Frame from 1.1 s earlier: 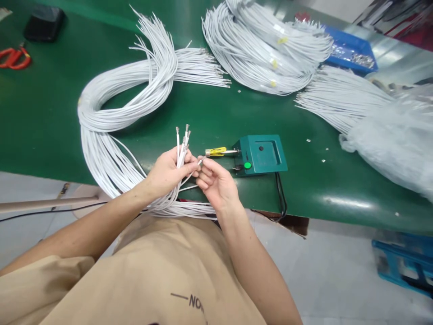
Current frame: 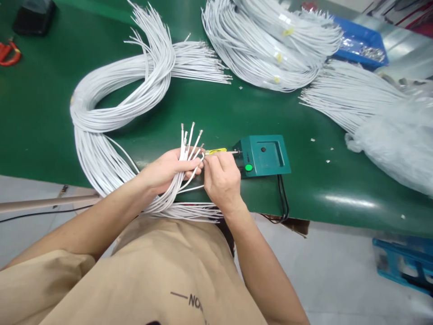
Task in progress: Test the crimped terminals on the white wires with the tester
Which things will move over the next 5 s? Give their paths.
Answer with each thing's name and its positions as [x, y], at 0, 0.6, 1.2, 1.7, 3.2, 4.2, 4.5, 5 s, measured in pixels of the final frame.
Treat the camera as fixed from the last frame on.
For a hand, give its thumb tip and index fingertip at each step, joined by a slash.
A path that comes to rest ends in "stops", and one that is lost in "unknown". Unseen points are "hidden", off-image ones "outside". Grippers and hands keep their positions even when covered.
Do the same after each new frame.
small bunch of white wires with crimped terminals: [181, 172] [188, 165] [186, 164] [185, 165] [177, 163] [171, 165] [165, 163] [160, 164]
teal tester with yellow clip: [262, 155] [262, 155] [262, 155] [262, 155] [262, 155] [242, 149] [245, 145] [245, 145]
left hand: [204, 162]/[205, 153] [208, 158]/[205, 149] [207, 160]/[206, 149] [206, 160]/[203, 150] [196, 157]/[197, 155] [188, 159]/[187, 151] [184, 156]/[179, 152] [178, 153]/[168, 151]
right hand: [208, 162]/[204, 165] [225, 153]/[220, 152] [203, 150]/[201, 154] [213, 154]/[209, 158] [186, 188]/[185, 191] [237, 164]/[229, 130] [195, 147]/[195, 133] [176, 140]/[175, 146]

